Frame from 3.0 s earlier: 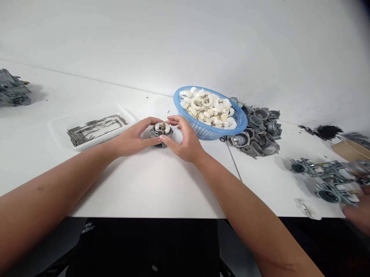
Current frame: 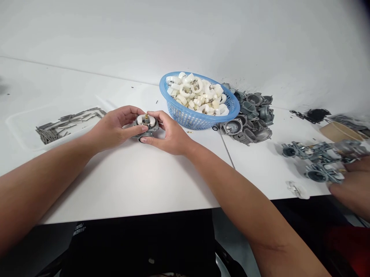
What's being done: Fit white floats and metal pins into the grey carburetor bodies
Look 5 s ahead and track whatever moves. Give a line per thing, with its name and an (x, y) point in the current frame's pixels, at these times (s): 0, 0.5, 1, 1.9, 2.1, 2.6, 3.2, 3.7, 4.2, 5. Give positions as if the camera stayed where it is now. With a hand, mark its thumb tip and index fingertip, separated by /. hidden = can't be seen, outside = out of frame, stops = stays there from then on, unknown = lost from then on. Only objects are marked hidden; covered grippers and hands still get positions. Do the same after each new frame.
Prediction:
right hand: (142, 140)/(146, 117) (141, 140)/(145, 117) (142, 140)/(145, 115) (142, 138)/(150, 116) (142, 138)/(151, 116) (142, 137)/(150, 116) (142, 138)/(150, 117) (142, 138)/(150, 117) (142, 139)/(152, 116) (143, 124)/(154, 100)

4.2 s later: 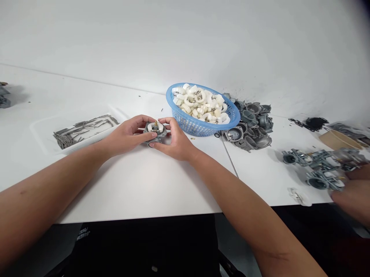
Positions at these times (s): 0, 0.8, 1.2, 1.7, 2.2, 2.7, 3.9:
right hand: (150, 145)/(159, 123) (154, 132)/(162, 109) (159, 88)/(154, 91) (165, 112)/(163, 108) (159, 107)/(159, 110) (166, 106)/(165, 105) (157, 110)/(157, 114)

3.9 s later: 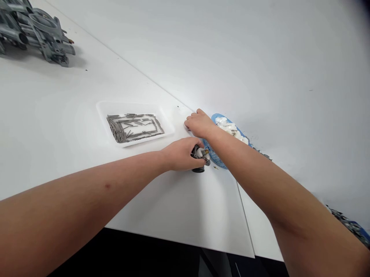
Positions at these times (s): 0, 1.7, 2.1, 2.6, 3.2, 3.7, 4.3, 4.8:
grey carburetor body with white float: (199, 157) (199, 158) (200, 160) (200, 165) (195, 166) (197, 163) (198, 162) (200, 163)
small metal pin: hidden hidden hidden hidden hidden (212, 162) (220, 166) (221, 169)
left hand: (206, 163)/(202, 154) (205, 162)/(202, 154) (205, 165)/(202, 155) (207, 173)/(202, 158) (199, 172)/(200, 159) (202, 167)/(200, 154) (203, 165)/(201, 154) (206, 166)/(203, 155)

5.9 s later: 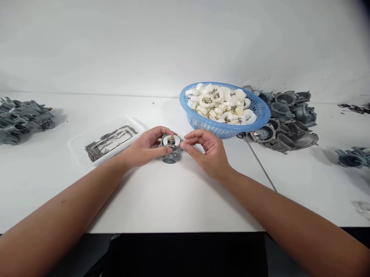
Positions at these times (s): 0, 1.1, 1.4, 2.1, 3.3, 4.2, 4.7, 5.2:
small metal pin: (180, 145) (179, 148) (178, 148) (178, 149) (177, 148) (175, 152) stops
left hand: (175, 148)/(175, 138) (175, 149)/(175, 140) (174, 150)/(175, 139) (173, 151)/(175, 140) (175, 150)/(174, 140) (172, 153)/(176, 141) stops
right hand: (181, 146)/(185, 140) (178, 150)/(182, 149) (180, 149)/(182, 151) (180, 148)/(182, 149) (181, 147)/(182, 151) (180, 151)/(179, 149) (180, 150)/(178, 146) (181, 149)/(177, 150)

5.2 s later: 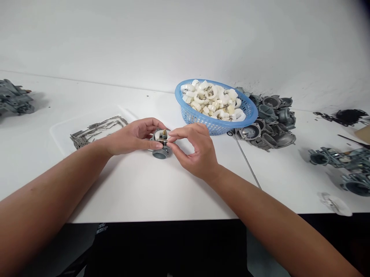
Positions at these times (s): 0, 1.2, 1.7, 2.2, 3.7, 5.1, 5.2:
small metal pin: (166, 142) (166, 142) (166, 142) (169, 142) (175, 137) (167, 144) (166, 145)
left hand: (163, 145)/(167, 135) (162, 147)/(168, 133) (162, 147)/(167, 132) (166, 148)/(169, 131) (165, 143)/(172, 131) (160, 154)/(175, 132) (159, 154)/(175, 130)
right hand: (174, 140)/(170, 140) (172, 140)/(167, 135) (175, 139)/(172, 132) (174, 141)/(177, 133) (179, 137)/(184, 139) (174, 142)/(174, 147) (173, 142)/(173, 148)

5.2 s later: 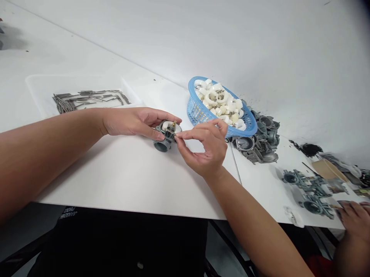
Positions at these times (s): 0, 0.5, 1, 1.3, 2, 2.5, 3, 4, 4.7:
grey carburetor body with white float: (166, 135) (170, 133) (174, 134) (174, 134) (173, 133) (172, 132) (174, 136) (175, 139) (174, 140)
small metal pin: (175, 135) (179, 132) (185, 130) (184, 129) (179, 129) (181, 127) (185, 132) (186, 137) (185, 138)
left hand: (164, 143)/(182, 123) (171, 139)/(182, 121) (185, 143)/(181, 126) (183, 148)/(175, 128) (179, 143)/(168, 126) (183, 139)/(173, 127) (176, 136)/(183, 128) (176, 140)/(181, 133) (174, 134)/(178, 125)
right hand: (182, 134)/(183, 140) (184, 132)/(189, 140) (186, 132)/(199, 129) (185, 132)/(196, 127) (176, 136)/(186, 125) (179, 134)/(193, 124) (187, 132)/(195, 124) (187, 136)/(202, 134) (185, 137)/(203, 133)

